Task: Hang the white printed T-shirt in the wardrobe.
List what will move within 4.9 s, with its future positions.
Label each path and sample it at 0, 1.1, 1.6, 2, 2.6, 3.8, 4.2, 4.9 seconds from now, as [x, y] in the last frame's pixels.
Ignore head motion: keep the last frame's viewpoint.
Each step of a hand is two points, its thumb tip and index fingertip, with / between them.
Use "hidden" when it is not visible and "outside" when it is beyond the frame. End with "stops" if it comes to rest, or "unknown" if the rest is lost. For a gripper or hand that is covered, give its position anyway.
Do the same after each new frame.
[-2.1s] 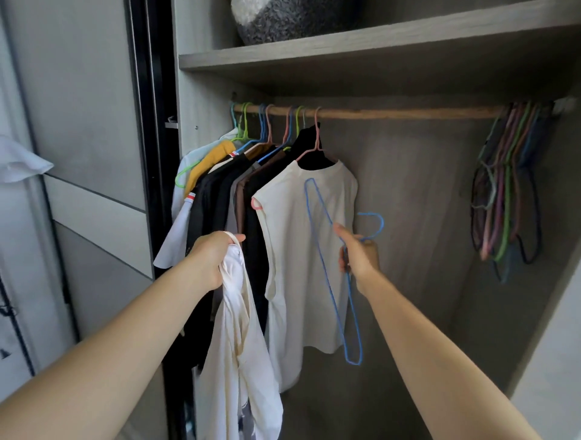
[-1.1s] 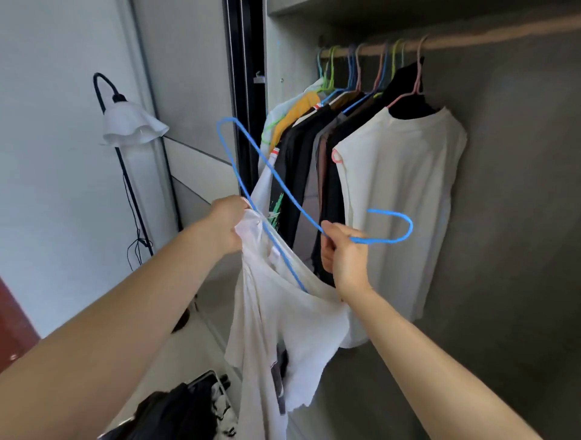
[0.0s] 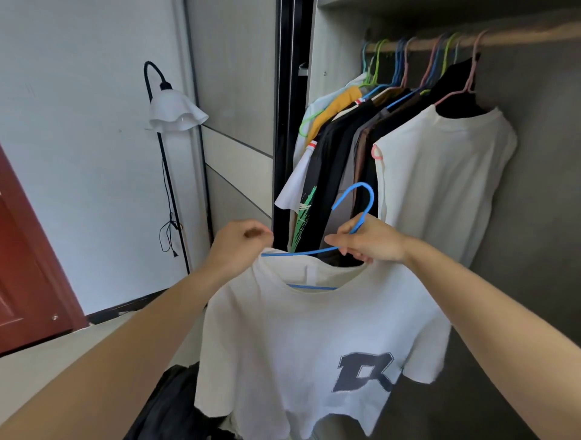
white printed T-shirt: [313, 345] [260, 337] [248, 317] [252, 321] [416, 360] [468, 178] [467, 176] [447, 170]
blue wire hanger: [331, 256] [283, 237] [244, 220] [278, 225] [375, 255] [517, 60] [504, 81] [470, 90]
left hand: [270, 239]/[276, 237] [262, 229]/[235, 246] [229, 210]/[212, 232] [259, 216]/[244, 237] [366, 264]/[368, 269] [452, 105]/[441, 116] [450, 120]/[437, 144] [349, 188]/[353, 172]
right hand: [327, 237]/[348, 252] [346, 268]/[374, 269] [376, 264]/[382, 263] [312, 250]/[307, 250] [381, 260]/[389, 269] [492, 72]/[486, 85] [481, 103]/[482, 104] [400, 139]/[408, 130]

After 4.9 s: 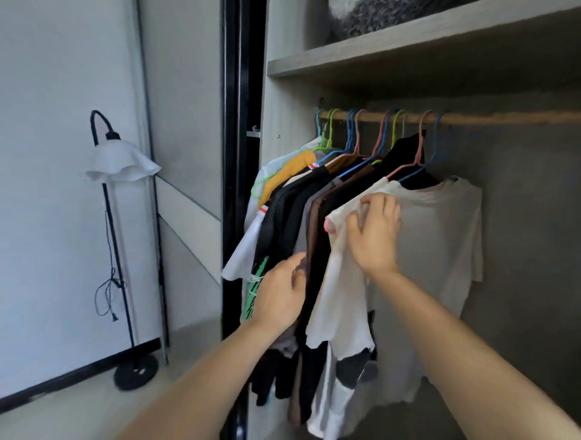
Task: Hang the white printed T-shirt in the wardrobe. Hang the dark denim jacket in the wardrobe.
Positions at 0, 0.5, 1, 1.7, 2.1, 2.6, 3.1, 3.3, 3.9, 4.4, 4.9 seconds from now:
white printed T-shirt: [404, 286] [416, 277] stops
left hand: [299, 269]/[304, 249] outside outside outside outside outside outside outside outside outside outside
right hand: [354, 215]/[362, 205] outside/[134, 414] outside outside outside outside outside/[16, 363] outside outside [1, 263]/outside [57, 354]/[71, 347]

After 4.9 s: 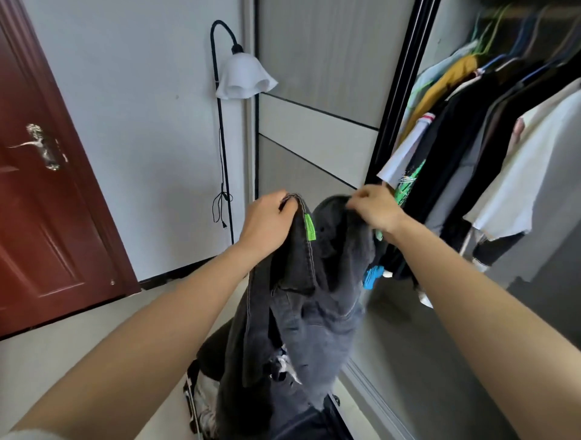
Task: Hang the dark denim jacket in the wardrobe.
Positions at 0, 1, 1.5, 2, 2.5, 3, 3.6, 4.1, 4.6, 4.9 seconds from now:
dark denim jacket: [300, 313] [290, 336] [317, 331] [349, 363] [430, 277] [523, 254] [496, 249] [439, 274] [387, 305] [364, 320]
mint green wire hanger: hidden hidden hidden hidden hidden outside outside outside outside [540, 325]
left hand: [290, 196]/[285, 216] [265, 383]/[259, 381] [294, 360]/[291, 360] [333, 251]/[340, 246] [512, 162]/[509, 166] outside outside/[580, 153] [522, 174]/[536, 174] [453, 198]/[461, 200] [422, 209]/[429, 217]
right hand: [348, 207]/[348, 204] [284, 235]/[280, 228] [331, 224]/[324, 215] [431, 234]/[428, 234] [527, 297]/[526, 295] outside outside outside outside [536, 301]/[550, 320]

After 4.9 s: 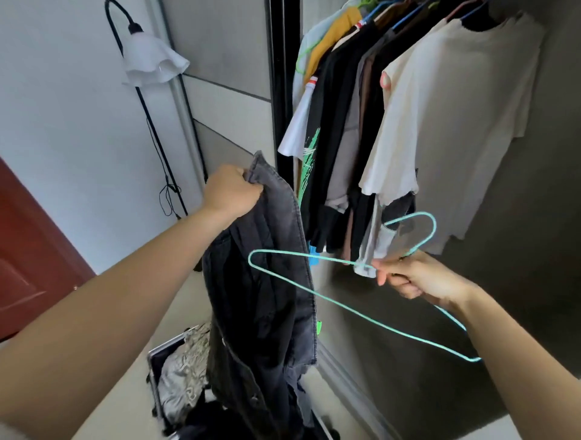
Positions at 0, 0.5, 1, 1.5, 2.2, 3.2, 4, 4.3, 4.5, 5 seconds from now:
dark denim jacket: [263, 299] [222, 315] [188, 334] [184, 355] [197, 349] [219, 371] [233, 349] [222, 368] [198, 377] [173, 374]
mint green wire hanger: [368, 290] [288, 286] [262, 294] [224, 318] [242, 298] [244, 325] [219, 304] [224, 309] [201, 297] [171, 283]
left hand: [257, 183]/[251, 192] [200, 219]/[191, 230] [154, 242]/[145, 254] [169, 254]/[167, 269] [195, 367]/[194, 360] [196, 310]/[210, 316] [169, 315]/[171, 309] [180, 320]/[186, 322] [164, 314]/[163, 328] [130, 301]/[129, 313]
right hand: [369, 265]/[383, 283] [294, 258]/[298, 281] [271, 266]/[274, 287] [224, 301]/[232, 319] [210, 283]/[239, 301] [252, 357]/[258, 363] [287, 267]/[286, 258] [238, 293]/[243, 290] [262, 304]/[247, 287] [231, 269]/[231, 269]

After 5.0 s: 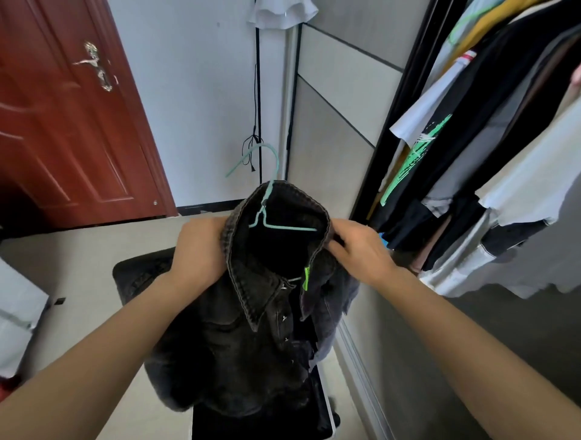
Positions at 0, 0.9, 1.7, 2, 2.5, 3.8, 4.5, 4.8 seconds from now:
dark denim jacket: [250, 313] [288, 296] [408, 353] [512, 405] outside outside outside outside
mint green wire hanger: [268, 231] [307, 198] [444, 260] [562, 278] outside outside outside outside
left hand: [232, 235]/[228, 245] [249, 172]/[248, 178] [400, 250]/[382, 246] [474, 260]/[471, 241] outside outside outside [503, 118]/[519, 96]
right hand: [322, 237]/[321, 237] [337, 216]/[356, 213] [449, 274]/[483, 299] [577, 307]/outside outside outside outside outside

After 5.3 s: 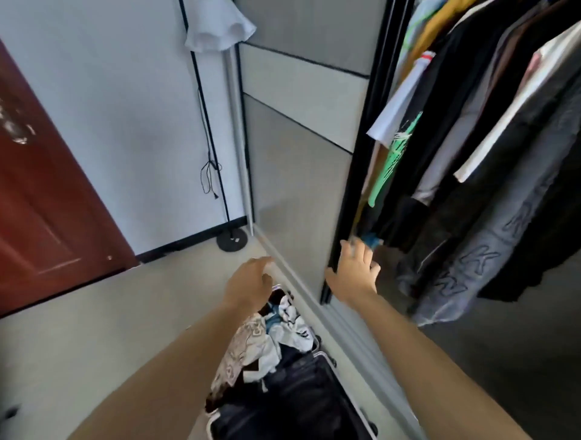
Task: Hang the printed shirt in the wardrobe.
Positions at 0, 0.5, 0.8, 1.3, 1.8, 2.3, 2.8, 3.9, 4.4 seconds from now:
beige printed shirt: [243, 349] [243, 349] [243, 349] [243, 349] [225, 374] [219, 343] [221, 271] [331, 294] [461, 260]
left hand: [265, 272]/[271, 253] [221, 362]/[225, 355] [233, 372]/[229, 363] [233, 356]/[236, 359] [230, 351]/[239, 353] [217, 329]/[218, 326] [227, 266]/[224, 264] [357, 130]/[341, 129] [351, 168]/[342, 160]
right hand: [330, 267]/[345, 241] [268, 364]/[270, 345] [258, 365]/[258, 351] [253, 360]/[253, 342] [247, 339]/[244, 338] [244, 285]/[238, 283] [272, 201]/[261, 206] [355, 231]/[360, 239] [445, 183]/[447, 200]

